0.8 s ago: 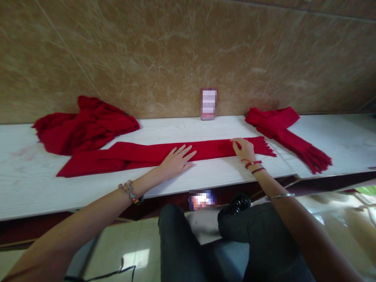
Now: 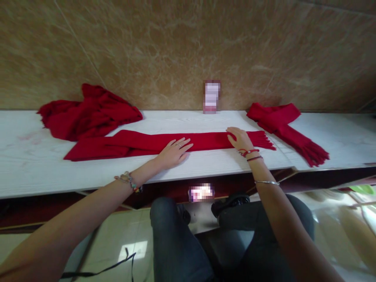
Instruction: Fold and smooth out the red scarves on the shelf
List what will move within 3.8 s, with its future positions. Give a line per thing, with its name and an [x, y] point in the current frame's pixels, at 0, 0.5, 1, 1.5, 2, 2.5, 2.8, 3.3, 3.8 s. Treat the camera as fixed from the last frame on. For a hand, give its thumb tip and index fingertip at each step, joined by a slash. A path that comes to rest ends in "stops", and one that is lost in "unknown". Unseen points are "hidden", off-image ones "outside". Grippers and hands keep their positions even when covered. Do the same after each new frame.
left hand: [188, 155]/[192, 146] [186, 154]/[191, 146] [185, 152]/[186, 142] [184, 152]/[185, 142] [183, 151]/[184, 141] [184, 151]/[185, 141] [184, 150]/[183, 139] [174, 142]/[173, 137] [173, 143]/[172, 137]
right hand: [229, 137]/[224, 133] [224, 139]/[221, 137] [219, 146]/[214, 140] [221, 148]/[215, 141] [230, 143]/[218, 141] [226, 145]/[220, 139] [230, 142]/[222, 136] [228, 140]/[223, 134] [219, 137]/[215, 130]

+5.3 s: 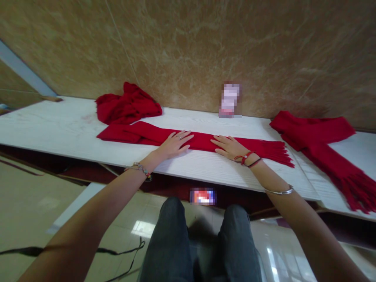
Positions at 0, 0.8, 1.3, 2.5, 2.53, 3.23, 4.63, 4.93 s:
long red fringed scarf: [196, 141] [196, 141] [180, 140] [178, 139] [177, 138] [168, 143] [173, 144] [176, 145]
left hand: [188, 146]/[193, 136] [137, 140]/[124, 123] [120, 139]/[124, 134] [112, 137]/[97, 118] [107, 136]/[92, 116] [73, 135]/[72, 132] [76, 145]/[89, 136] [74, 141]/[84, 132]
right hand: [215, 150]/[210, 141] [192, 151]/[186, 142] [194, 151]/[187, 144] [165, 149]/[161, 142] [165, 149]/[162, 142] [175, 155]/[167, 148] [163, 154]/[153, 153] [163, 153]/[151, 151]

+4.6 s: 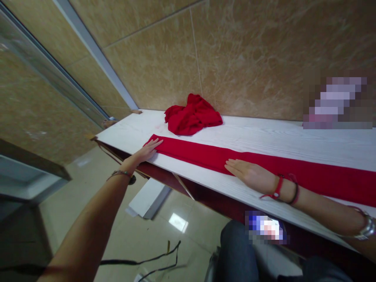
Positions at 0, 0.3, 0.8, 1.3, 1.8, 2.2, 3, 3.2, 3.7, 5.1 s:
left hand: [154, 149]/[161, 141] [154, 147]/[159, 138] [151, 149]/[154, 141] [176, 144]/[178, 135] [195, 148]/[191, 139] [230, 170]/[233, 156] [252, 165]/[257, 154] [267, 174]/[273, 163] [292, 175]/[299, 164] [284, 172]/[285, 159]
right hand: [237, 171]/[224, 167] [240, 171]/[225, 167] [238, 174]/[225, 170] [239, 172]/[224, 168] [283, 176]/[256, 171] [283, 179]/[258, 172] [325, 181]/[293, 170] [334, 184]/[302, 174] outside outside

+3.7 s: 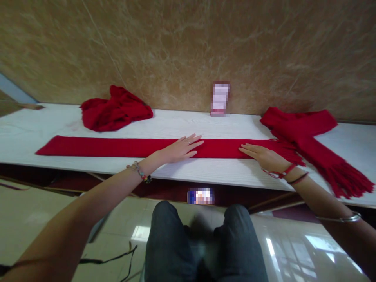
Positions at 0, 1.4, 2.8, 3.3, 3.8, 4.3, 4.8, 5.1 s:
left hand: [194, 152]/[201, 144] [191, 151]/[195, 142] [189, 152]/[193, 141] [175, 148]/[178, 140] [142, 144]/[145, 137] [161, 150]/[166, 141] [145, 143]/[145, 136] [162, 149]/[164, 139]
right hand: [257, 154]/[239, 150] [248, 149]/[244, 141] [210, 146]/[207, 139] [211, 145]/[208, 139] [210, 144]/[207, 135] [209, 149]/[205, 142] [231, 146]/[228, 138] [238, 150]/[237, 142]

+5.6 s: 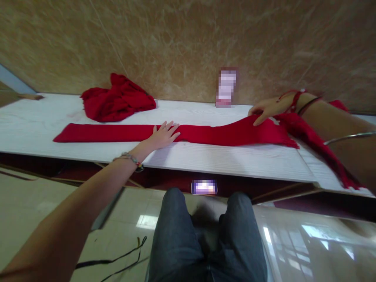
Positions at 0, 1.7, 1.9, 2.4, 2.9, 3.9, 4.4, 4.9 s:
long red fringed scarf: [182, 133] [189, 127] [189, 122] [231, 114] [185, 134] [183, 131] [176, 131] [176, 131]
left hand: [179, 134]/[179, 126] [177, 107]/[176, 106] [168, 101]/[169, 95] [194, 92]/[195, 87] [142, 111]/[141, 110] [163, 124]/[161, 118] [158, 124]/[158, 117] [191, 136]/[196, 130]
right hand: [247, 125]/[249, 125] [201, 129]/[201, 126] [201, 119]/[204, 118] [267, 94]/[268, 93] [229, 140]/[228, 131] [250, 124]/[251, 123] [257, 128]/[257, 128] [250, 139]/[246, 131]

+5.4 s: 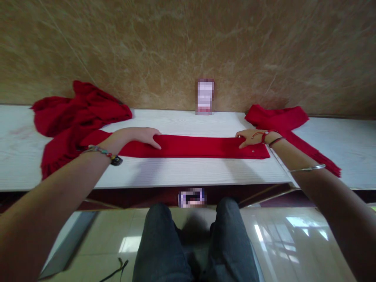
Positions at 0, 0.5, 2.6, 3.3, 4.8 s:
left hand: [161, 149]/[162, 140] [146, 141]/[154, 138] [52, 143]/[52, 131] [32, 161]/[47, 146] [133, 155]/[143, 148]
right hand: [238, 148]/[235, 142] [246, 138]/[240, 137] [194, 146]/[189, 138] [200, 144]/[196, 137] [197, 150]/[188, 149]

